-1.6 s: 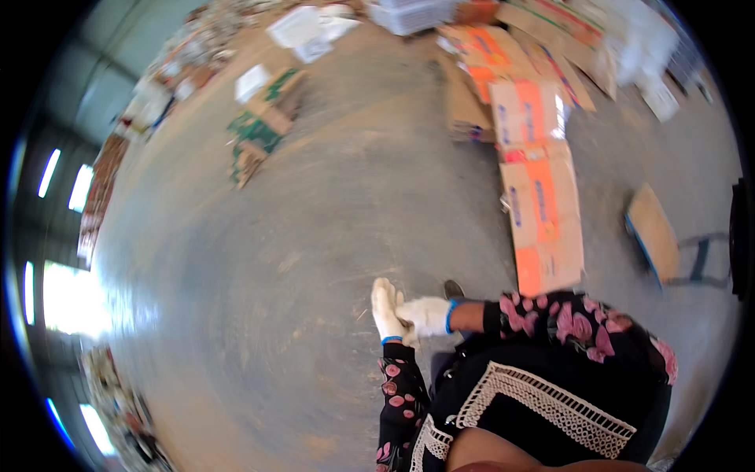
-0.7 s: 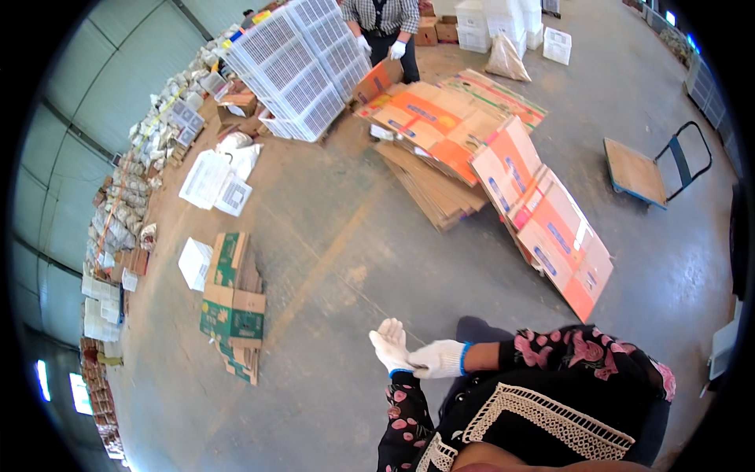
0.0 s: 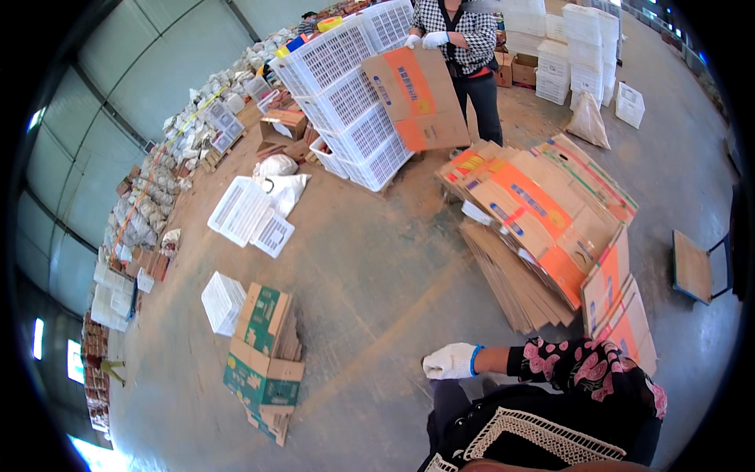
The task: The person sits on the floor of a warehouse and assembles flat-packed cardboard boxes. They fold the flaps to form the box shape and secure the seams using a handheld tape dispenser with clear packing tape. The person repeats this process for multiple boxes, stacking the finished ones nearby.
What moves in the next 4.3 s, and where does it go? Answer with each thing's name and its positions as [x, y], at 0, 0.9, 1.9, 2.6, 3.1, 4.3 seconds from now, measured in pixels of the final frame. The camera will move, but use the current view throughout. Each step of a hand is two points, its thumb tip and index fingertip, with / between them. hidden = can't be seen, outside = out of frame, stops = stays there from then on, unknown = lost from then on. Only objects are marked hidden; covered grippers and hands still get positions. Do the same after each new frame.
tape dispenser with yellow roll: [290, 46] [290, 46] [287, 51] [263, 67] [258, 114] [222, 190]
left hand: [364, 447]/[382, 442] [313, 254]/[325, 258] [292, 222]/[300, 223] [261, 89]/[263, 94] [267, 121]/[252, 129] [224, 192]/[225, 202]
right hand: [429, 376]/[432, 372] [350, 215]/[353, 218] [305, 49]/[295, 47] [278, 63]/[274, 63] [272, 103]/[261, 96] [228, 186]/[227, 191]

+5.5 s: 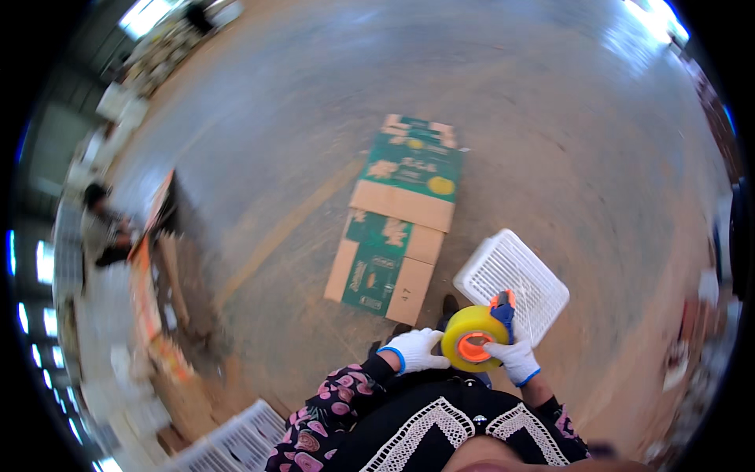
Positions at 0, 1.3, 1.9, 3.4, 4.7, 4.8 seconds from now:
tape dispenser with yellow roll: [478, 335] [416, 236] [401, 240] [402, 258] [416, 264] [414, 267]
bundle of flattened green banana boxes: [383, 264] [383, 264] [383, 264] [387, 272] [394, 286] [393, 290]
left hand: [446, 361]/[443, 339] [426, 321]/[426, 315] [430, 325]/[428, 325] [403, 312]/[401, 312] [422, 340]/[422, 327] [421, 335]/[420, 324]
right hand: [485, 345]/[496, 316] [426, 247]/[425, 230] [410, 250]/[410, 238] [407, 258]/[402, 244] [417, 258]/[410, 253] [416, 259]/[409, 255]

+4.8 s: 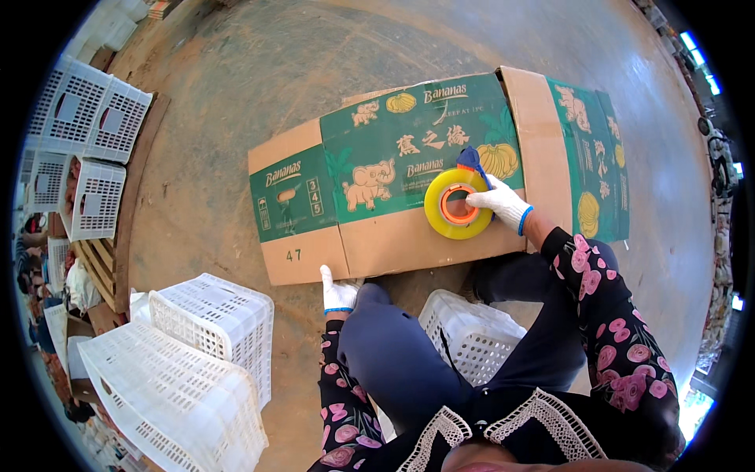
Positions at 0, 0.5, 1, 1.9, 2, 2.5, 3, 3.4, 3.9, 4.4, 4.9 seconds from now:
tape dispenser with yellow roll: [459, 198] [466, 204] [559, 172] [585, 178] stops
bundle of flattened green banana boxes: [385, 183] [387, 180] [376, 182] [394, 195] [399, 187] [437, 143] [464, 324] [480, 329] [488, 299] [543, 204] [572, 211]
single flattened green banana box: hidden hidden hidden hidden hidden hidden [466, 300] [473, 294] [468, 262] [551, 162] [582, 162]
left hand: [322, 263]/[341, 254] [300, 263]/[314, 251] [248, 274]/[254, 256] [266, 343]/[259, 303] [265, 351]/[258, 308] unknown
right hand: [470, 199]/[467, 184] [477, 203]/[470, 192] [565, 174]/[560, 170] [496, 177]/[471, 190] [505, 175]/[481, 182] [590, 197]/[590, 152] [593, 220]/[581, 196] [607, 209]/[582, 197] [613, 235]/[590, 215] [623, 207]/[615, 189] [620, 211]/[608, 192]

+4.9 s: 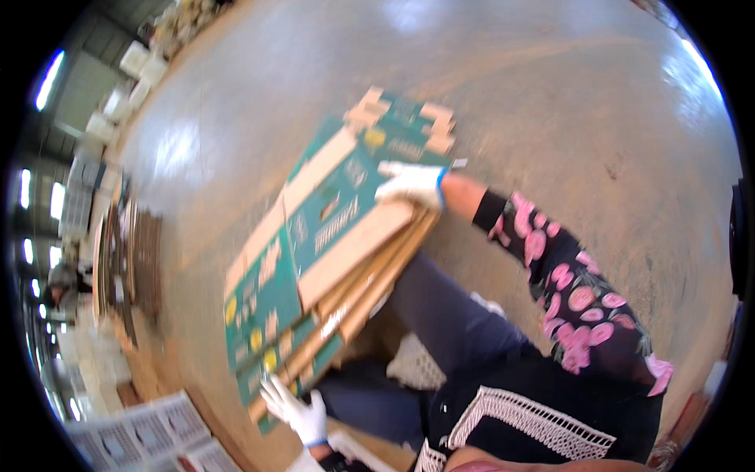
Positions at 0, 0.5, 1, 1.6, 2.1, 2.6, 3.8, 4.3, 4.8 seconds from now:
tape dispenser with yellow roll: [362, 187] [362, 187] [370, 184] [403, 189] [466, 191] [493, 157] [542, 154] [569, 122] [373, 390]
bundle of flattened green banana boxes: [336, 281] [327, 283] [329, 292] [332, 304] [329, 319] [324, 308] [243, 311] stops
single flattened green banana box: [301, 242] [292, 252] [289, 256] [300, 256] [308, 252] [305, 239] [338, 247] [360, 291] [358, 293]
left hand: [307, 399]/[267, 380] [303, 361]/[285, 338] [303, 373]/[285, 348] [312, 368]/[292, 342] [287, 346]/[271, 343] [288, 329]/[265, 332] [344, 353]/[333, 345] [439, 358]/[432, 351] [319, 412]/[349, 383]
right hand: [374, 199]/[377, 173] [367, 197]/[363, 187] [362, 195]/[389, 175] [411, 184]/[421, 161] [475, 185]/[473, 173] [475, 162]/[460, 160] [482, 169]/[474, 152] [558, 96]/[541, 81] [389, 343]/[343, 357]

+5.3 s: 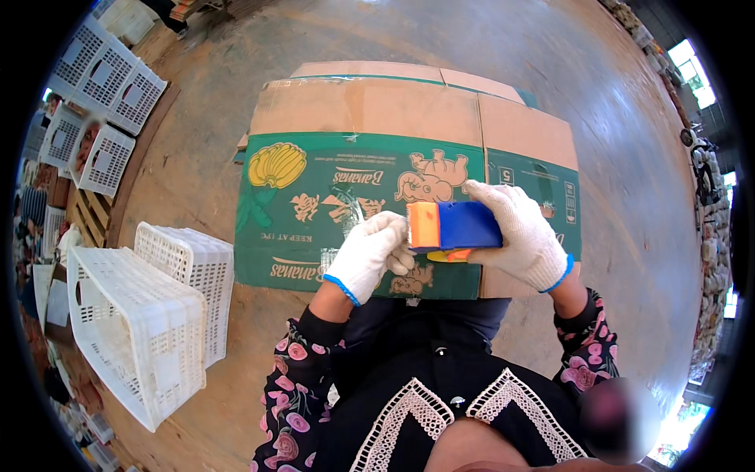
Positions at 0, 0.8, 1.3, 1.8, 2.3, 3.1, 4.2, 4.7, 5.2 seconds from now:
tape dispenser with yellow roll: [452, 230] [430, 274] [467, 278] [461, 271] [451, 266] [454, 264] [445, 266] [464, 287] [581, 308]
single flattened green banana box: [407, 186] [407, 186] [407, 186] [410, 178] [404, 177] [413, 175] [403, 182] [408, 194] [391, 197]
left hand: [400, 221]/[410, 229] [217, 245]/[223, 244] [222, 244]/[227, 248] [267, 241]/[277, 241] [283, 264]/[289, 254] [305, 254]/[307, 239] [234, 229]/[245, 241] [233, 208]/[239, 225] [215, 192]/[217, 207]
right hand: [475, 252]/[467, 189] [467, 305]/[431, 231] [495, 307]/[470, 242] [488, 302]/[466, 240] [478, 297]/[458, 238] [480, 293]/[463, 236] [477, 292]/[447, 232] [498, 311]/[474, 251] [589, 328]/[591, 290]

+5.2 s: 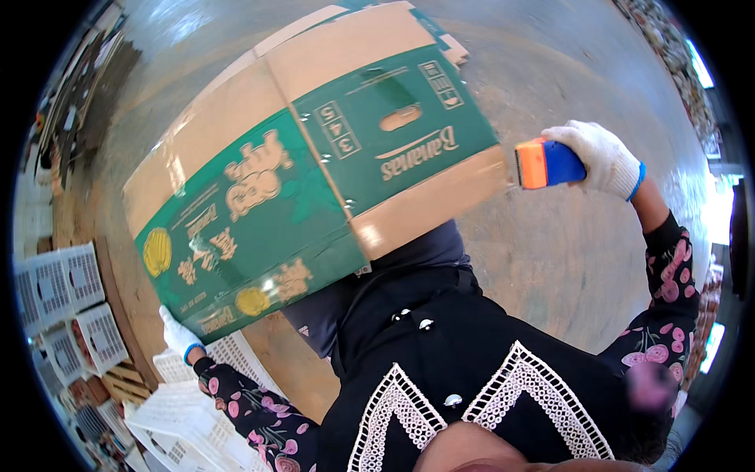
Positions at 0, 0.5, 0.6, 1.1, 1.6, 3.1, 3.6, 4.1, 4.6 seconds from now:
tape dispenser with yellow roll: [549, 163] [546, 141] [545, 147] [517, 158] [502, 162] hidden [149, 275] [188, 286] [347, 264]
single flattened green banana box: [301, 177] [314, 161] [316, 159] [325, 146] [304, 136] hidden [252, 253] [230, 212] [267, 183]
left hand: [162, 305]/[176, 310] [158, 306]/[171, 312] [157, 308]/[171, 313] [173, 302]/[164, 309] [485, 188]/[502, 157] unknown
right hand: [575, 179]/[546, 135] [571, 161]/[548, 122] [568, 164]/[545, 126] [530, 172]/[513, 142] [507, 180]/[502, 149] unknown

